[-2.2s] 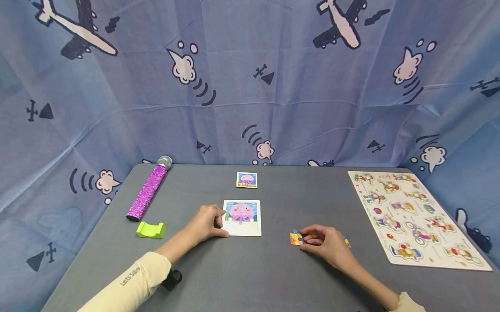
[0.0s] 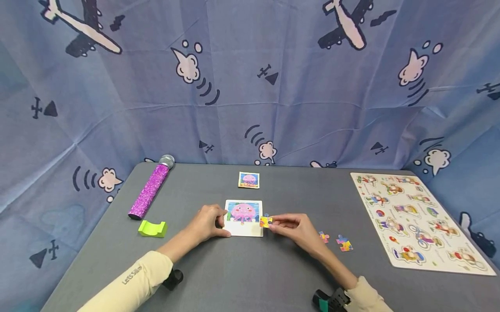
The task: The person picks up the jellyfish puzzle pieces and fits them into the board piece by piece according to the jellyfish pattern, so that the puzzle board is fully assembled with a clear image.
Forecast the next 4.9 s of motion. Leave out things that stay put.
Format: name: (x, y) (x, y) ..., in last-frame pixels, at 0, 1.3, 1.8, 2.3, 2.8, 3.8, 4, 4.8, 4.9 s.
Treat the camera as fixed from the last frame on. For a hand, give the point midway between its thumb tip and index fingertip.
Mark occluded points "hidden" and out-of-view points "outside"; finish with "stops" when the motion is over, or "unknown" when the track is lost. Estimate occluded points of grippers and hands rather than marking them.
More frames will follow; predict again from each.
yellow corner puzzle piece: (266, 222) (235, 225) stops
right hand: (279, 224) (246, 224) (245, 225) (244, 223) (242, 223) stops

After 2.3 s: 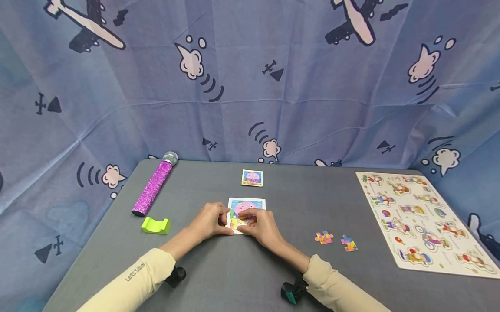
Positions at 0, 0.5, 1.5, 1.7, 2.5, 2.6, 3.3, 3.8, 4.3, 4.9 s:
right hand: (247, 222) (246, 222) (245, 222) (245, 222) (243, 222) (243, 222) (249, 220) (248, 224) (263, 216) (301, 212)

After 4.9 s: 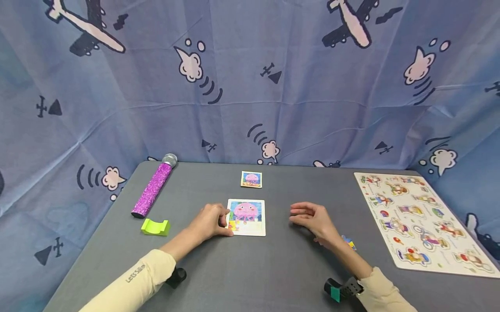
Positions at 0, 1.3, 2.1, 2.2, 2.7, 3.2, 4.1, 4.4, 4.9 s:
pink and yellow puzzle piece: (323, 238) (323, 238) (321, 234) (319, 231) (306, 225) (283, 221) (253, 223) (247, 224) (244, 225)
right hand: (300, 213) (332, 234) (333, 230) (332, 228) (319, 222) (297, 220) (265, 220) (260, 221) (256, 224)

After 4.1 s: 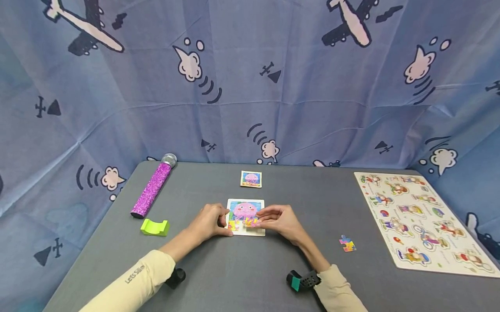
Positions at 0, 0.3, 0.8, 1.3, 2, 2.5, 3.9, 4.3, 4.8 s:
right hand: (265, 220) (259, 221) (256, 224) (256, 225) (255, 223) (255, 220) (333, 219) (351, 227) (359, 240)

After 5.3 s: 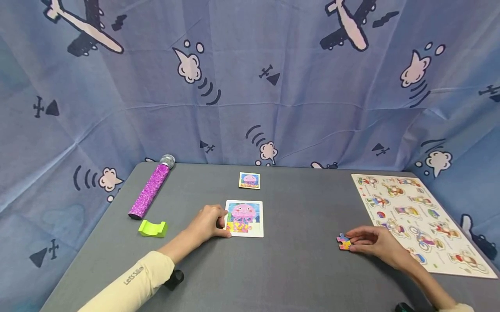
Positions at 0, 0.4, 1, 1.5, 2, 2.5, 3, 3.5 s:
blue, pink and yellow puzzle piece: (344, 242) (336, 240) (311, 232) (287, 227) (268, 225) (256, 225) stops
right hand: (356, 240) (349, 239) (323, 231) (299, 227) (280, 225) (267, 225) stops

